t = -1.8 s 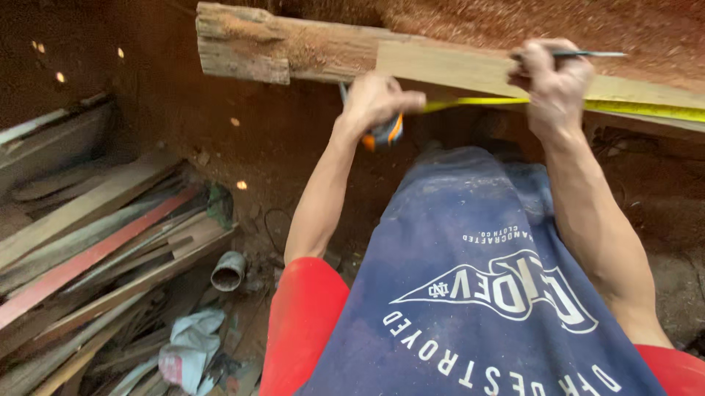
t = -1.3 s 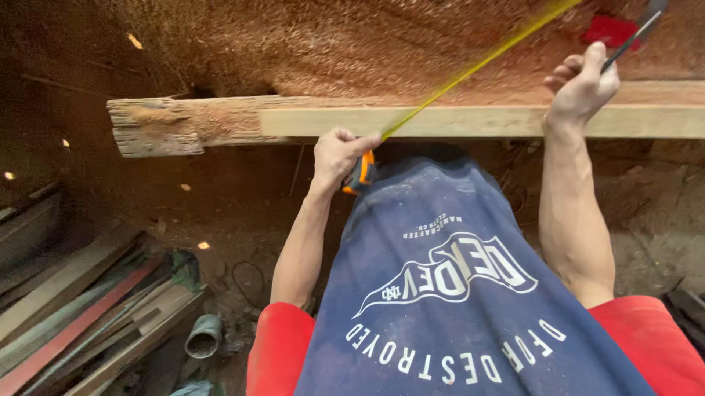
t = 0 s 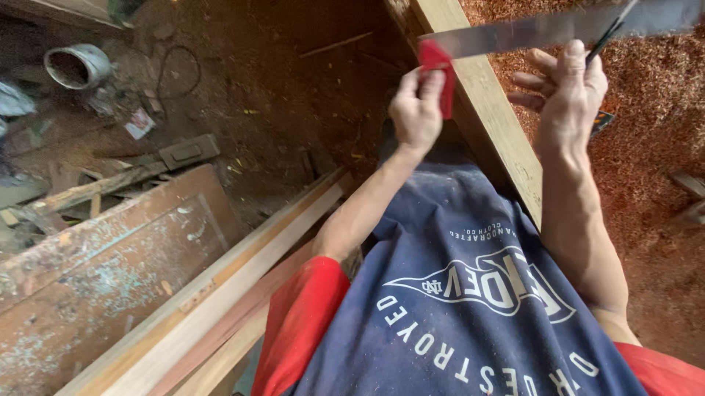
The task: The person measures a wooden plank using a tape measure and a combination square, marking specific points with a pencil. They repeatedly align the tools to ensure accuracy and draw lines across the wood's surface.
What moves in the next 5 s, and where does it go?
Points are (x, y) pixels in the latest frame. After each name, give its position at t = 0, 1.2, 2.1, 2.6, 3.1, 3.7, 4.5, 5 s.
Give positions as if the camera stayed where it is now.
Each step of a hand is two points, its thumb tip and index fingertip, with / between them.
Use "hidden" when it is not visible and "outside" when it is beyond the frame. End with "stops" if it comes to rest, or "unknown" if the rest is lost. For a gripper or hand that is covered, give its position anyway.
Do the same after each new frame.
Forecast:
red-handled steel square: (518, 37) (475, 56) (467, 62) (456, 70) (445, 72) (439, 80) (466, 55) (441, 73)
black pencil: (609, 33) (521, 78) (528, 84) (481, 39) (461, 37) (439, 35) (497, 38) (492, 34)
left hand: (442, 80)/(439, 73) (440, 84)/(437, 94) (439, 86)/(437, 98) (440, 90)/(436, 98) (434, 88)/(430, 97) (430, 90)/(429, 101) (433, 87)/(428, 100) (428, 91)/(424, 100)
right hand: (579, 50)/(564, 61) (501, 83)/(493, 99) (514, 87)/(492, 104) (458, 45)/(451, 50) (444, 36)/(443, 40) (427, 42)/(428, 46) (470, 35)/(470, 42) (431, 31)/(437, 38)

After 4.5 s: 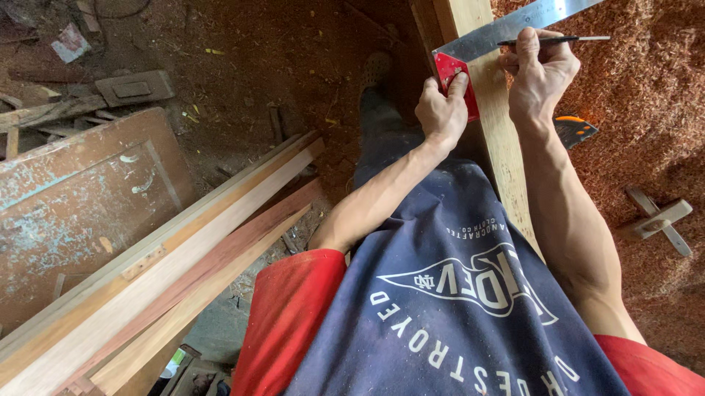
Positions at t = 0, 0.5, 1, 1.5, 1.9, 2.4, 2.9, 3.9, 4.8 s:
red-handled steel square: (496, 35) (466, 48) (483, 43) (488, 37) (487, 42) (457, 54) (508, 61) (510, 42) (515, 53)
black pencil: (553, 40) (549, 33) (546, 26) (564, 57) (544, 44) hidden hidden (547, 162) (531, 176)
left hand: (463, 73)/(452, 84) (457, 75)/(447, 82) (458, 76)/(449, 83) (459, 74)/(448, 84) (459, 77)/(447, 86) (448, 81)/(439, 89) (442, 92)/(438, 90) outside outside
right hand: (527, 28)/(521, 34) (485, 9)/(488, 20) (532, 20)/(519, 32) (537, 46)/(533, 54) (515, 35)/(510, 42) (449, 54)/(472, 39) (573, 48)/(557, 55) (535, 136)/(534, 142) (525, 149)/(521, 157)

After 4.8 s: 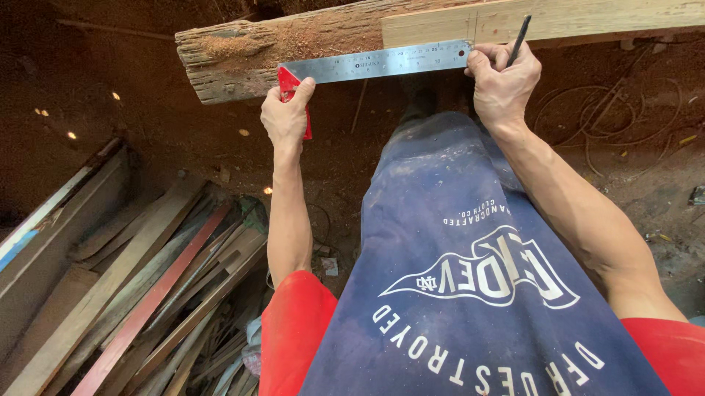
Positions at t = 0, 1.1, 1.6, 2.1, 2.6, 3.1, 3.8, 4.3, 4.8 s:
red-handled steel square: (361, 66) (355, 69) (357, 69) (356, 68) (378, 48) outside outside (422, 32) (424, 33)
black pencil: (518, 42) (475, 29) (475, 28) (480, 25) outside outside outside outside outside
left hand: (310, 80)/(298, 94) (311, 80)/(294, 95) (311, 82)/(295, 96) (309, 83)/(296, 95) (377, 86)/(383, 83) (433, 23)/(441, 28) (433, 33)/(437, 39) (441, 42)/(445, 46) (443, 33)/(445, 38)
right hand: (473, 49)/(482, 54) (453, 39)/(452, 37) (455, 37)/(451, 38) (461, 31)/(456, 36) outside outside outside unknown

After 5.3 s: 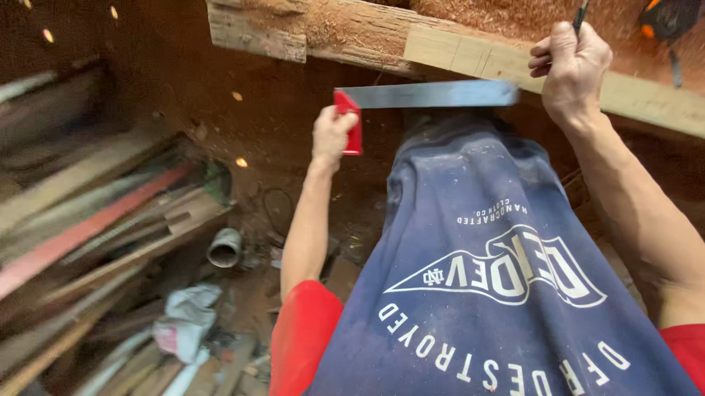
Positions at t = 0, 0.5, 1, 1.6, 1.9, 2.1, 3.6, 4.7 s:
red-handled steel square: (408, 96) (357, 74) (359, 59) (369, 69) (363, 73) (366, 83) (369, 63) (464, 9)
black pencil: (579, 17) (559, 81) (526, 80) (539, 83) (548, 75) (546, 69) (548, 39) outside
left hand: (357, 112)/(354, 109) (328, 64)/(323, 74) (341, 48)/(325, 58) (331, 61)/(325, 37) (302, 4)/(330, 54) (330, 41)/(314, 70) (311, 10)/(316, 42) (555, 5)/(487, 5)
right hand: (549, 31)/(539, 50) (525, 79)/(528, 86) (501, 83)/(506, 81) (512, 74)/(529, 87) (515, 62)/(528, 85) (513, 63)/(527, 81) (520, 37)/(517, 38) outside

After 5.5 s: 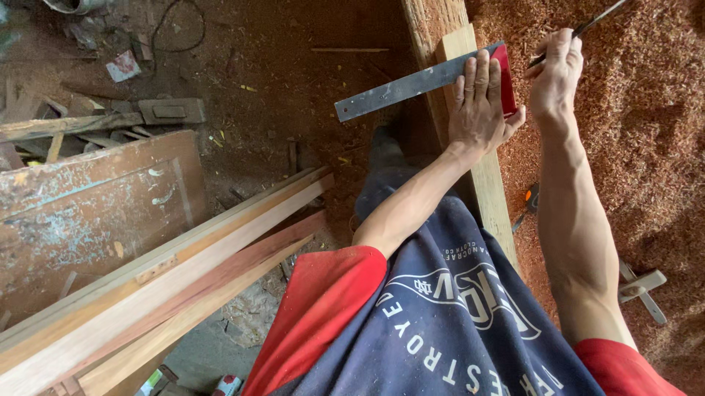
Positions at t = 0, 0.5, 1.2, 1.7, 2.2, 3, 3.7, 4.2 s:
orange and black tape measure: (532, 198) (532, 198) (532, 198) (532, 198) (497, 234) (455, 277) (473, 229) (472, 220)
red-handled steel square: (435, 78) (415, 78) (399, 70) (504, 24) (591, 175) stops
black pencil: (578, 31) (495, 32) (440, 30) (526, 63) (546, 116) (471, 292) (466, 348) (467, 342)
left hand: (521, 108)/(490, 62) (505, 109)/(478, 61) (496, 101)/(474, 62) (453, 95)/(449, 46) (448, 73)/(448, 48) (444, 270)/(445, 263) (470, 231)/(465, 207) (472, 230)/(466, 205)
right hand: (564, 34)/(540, 46) (479, 37)/(477, 38) (439, 43)/(440, 43) (496, 71)/(503, 84) (508, 137)/(541, 141) (452, 286)/(457, 296) (480, 325)/(466, 334) (477, 320)/(468, 330)

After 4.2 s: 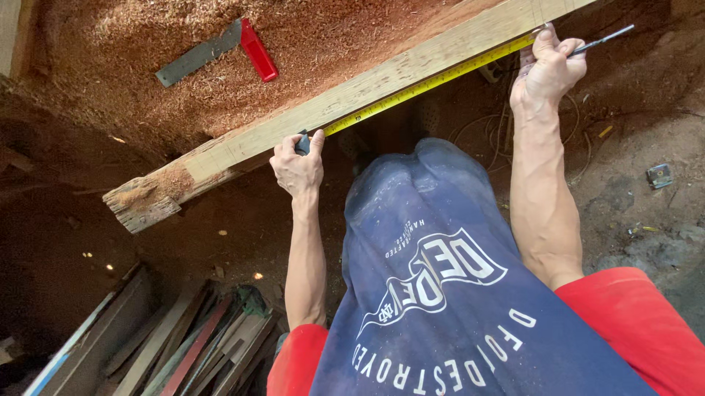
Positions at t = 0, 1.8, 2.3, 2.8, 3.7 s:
orange and black tape measure: (302, 144) (249, 160) (286, 184) (392, 81) outside
black pencil: (595, 43) hidden outside outside hidden
left hand: (322, 133)/(303, 140) (254, 157)/(248, 159) (290, 179)/(281, 191) (393, 87)/(373, 94) outside

